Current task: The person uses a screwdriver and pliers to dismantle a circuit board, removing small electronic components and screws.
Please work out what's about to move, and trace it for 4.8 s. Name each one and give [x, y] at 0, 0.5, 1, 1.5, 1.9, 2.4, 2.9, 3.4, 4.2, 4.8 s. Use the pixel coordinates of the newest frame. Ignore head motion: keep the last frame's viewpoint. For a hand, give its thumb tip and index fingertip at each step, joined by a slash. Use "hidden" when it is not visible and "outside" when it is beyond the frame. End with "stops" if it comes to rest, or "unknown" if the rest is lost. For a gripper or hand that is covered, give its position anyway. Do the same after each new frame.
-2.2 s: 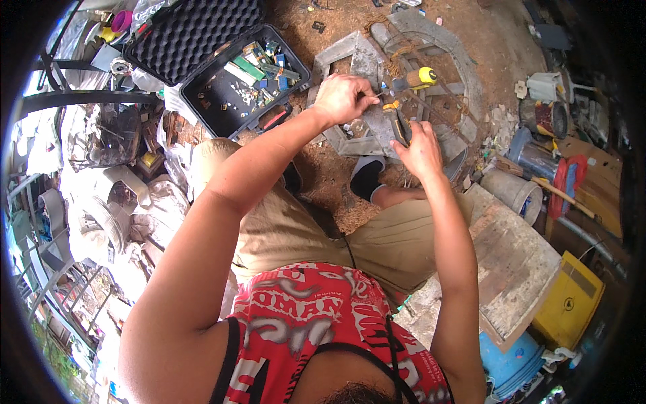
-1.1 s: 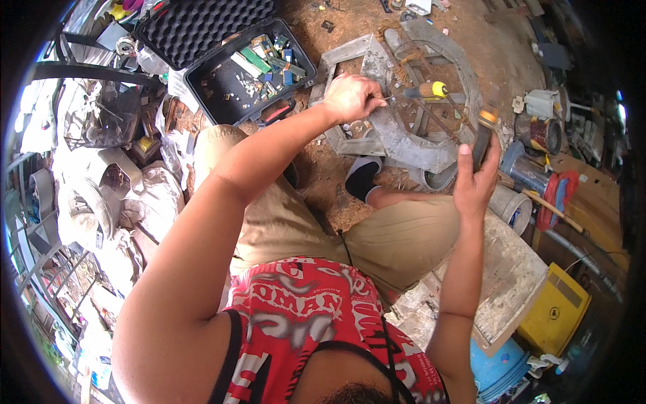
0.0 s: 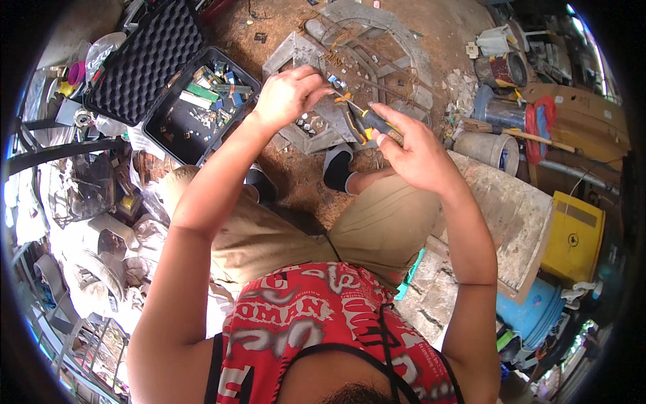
screwdriver with black and yellow handle: [371, 120] [383, 123] [389, 125] [387, 126] [382, 132] [388, 126] [364, 108] [376, 113] [364, 106] [353, 97]
small circuit board piece with metal connector: [332, 90] [327, 84] [326, 96] [321, 79] [324, 82] [334, 83] [324, 77] [326, 83] [318, 69] [311, 67]
left hand: [326, 93]/[319, 85] [312, 85]/[325, 77] [319, 100]/[327, 92] [325, 85]/[325, 73] [318, 81]/[318, 77] [330, 83]/[332, 78] [322, 76]/[319, 76] [324, 83]/[322, 83] [321, 76]/[321, 57] [310, 69]/[318, 59]
right hand: [378, 137]/[375, 109] [388, 139]/[386, 110] [391, 133]/[386, 116] [387, 134]/[384, 113] [380, 142]/[374, 129] [391, 133]/[377, 121] [380, 125]/[372, 105] [385, 127]/[376, 104] [370, 132]/[364, 104] [363, 122]/[355, 97]

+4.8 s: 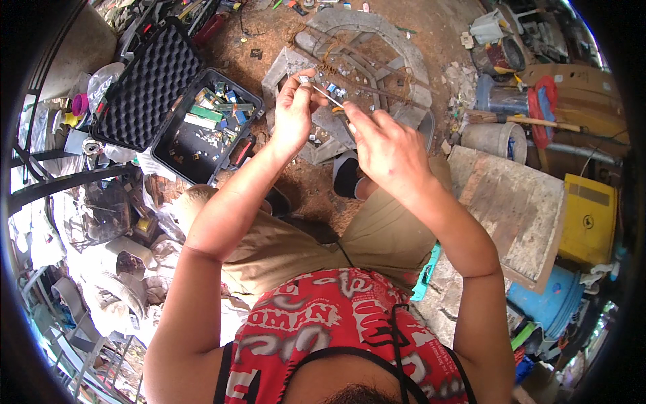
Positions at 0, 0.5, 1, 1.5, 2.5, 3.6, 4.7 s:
screwdriver with black and yellow handle: [343, 107] [342, 117] [346, 118] [402, 125] [368, 81] [375, 70] [491, 150]
small circuit board piece with metal connector: [305, 80] [300, 89] [302, 90] [306, 93] [346, 93] [354, 84] [474, 138]
left hand: [304, 83]/[310, 71] [301, 90]/[309, 86] [307, 96]/[311, 89] [303, 97]/[318, 94] [337, 96]/[353, 107] [333, 91]/[333, 86] [276, 95]/[281, 93]
right hand: [360, 130]/[349, 106] [356, 146]/[346, 115] [363, 136]/[353, 115] [401, 135]/[400, 108] [363, 95]/[372, 75] [369, 78]/[376, 66] [481, 139]/[486, 134]

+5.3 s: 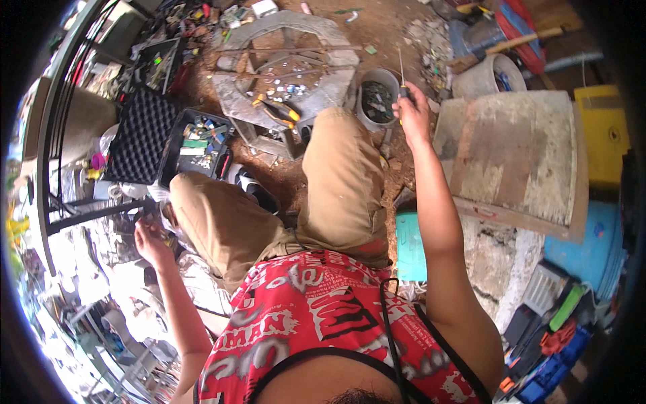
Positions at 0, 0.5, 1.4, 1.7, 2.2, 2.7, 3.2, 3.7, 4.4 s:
screwdriver with black and yellow handle: [404, 92] [355, 68] [320, 74] stops
RAM stick with silver heat spreader: [192, 151] [192, 151] [192, 151] [191, 152] [144, 139] [201, 229] [217, 218] [219, 210] [223, 203]
left hand: [137, 223]/[143, 219] [185, 226]/[190, 226] [200, 159]/[194, 164] [196, 147]/[197, 164] [154, 148]/[155, 139] [204, 235]/[195, 179] [221, 226]/[198, 170] [220, 209]/[206, 171] [214, 194]/[213, 173]
right hand: [396, 96]/[400, 84] [359, 73]/[361, 64] [349, 64]/[354, 46] [377, 76]/[385, 60] [231, 136]/[235, 99] [261, 214]/[261, 183] [280, 205]/[285, 175] [284, 199]/[287, 176] [280, 194]/[285, 173]

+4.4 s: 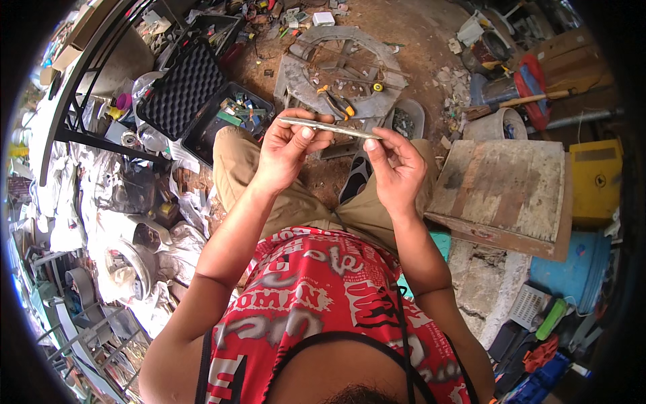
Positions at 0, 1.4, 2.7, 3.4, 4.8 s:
RAM stick with silver heat spreader: [331, 128] [328, 129] [322, 129] [321, 127] [316, 130]
right hand: [368, 142]/[373, 129] [365, 140]/[366, 133] [361, 154]/[361, 133] [362, 152]/[361, 132] [361, 155]/[356, 136]

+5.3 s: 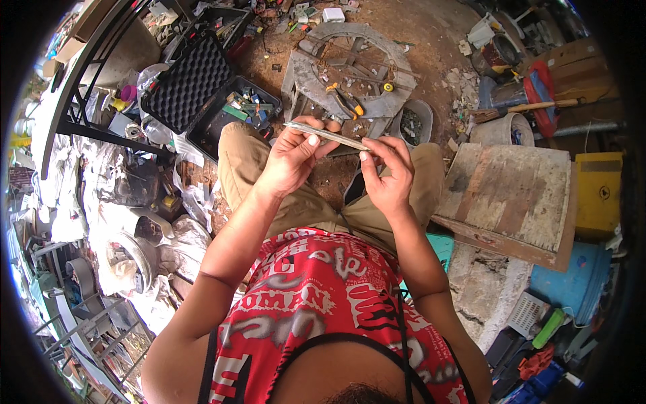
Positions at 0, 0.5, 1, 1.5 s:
RAM stick with silver heat spreader: [327, 136] [329, 131] [321, 120] [290, 96]
left hand: [313, 136]/[318, 124] [323, 133]/[326, 113] [313, 110]/[312, 104] [292, 72]/[281, 75]
right hand: [366, 154]/[366, 140] [355, 159]/[359, 140] [345, 166]/[357, 135] [433, 236]/[447, 230]

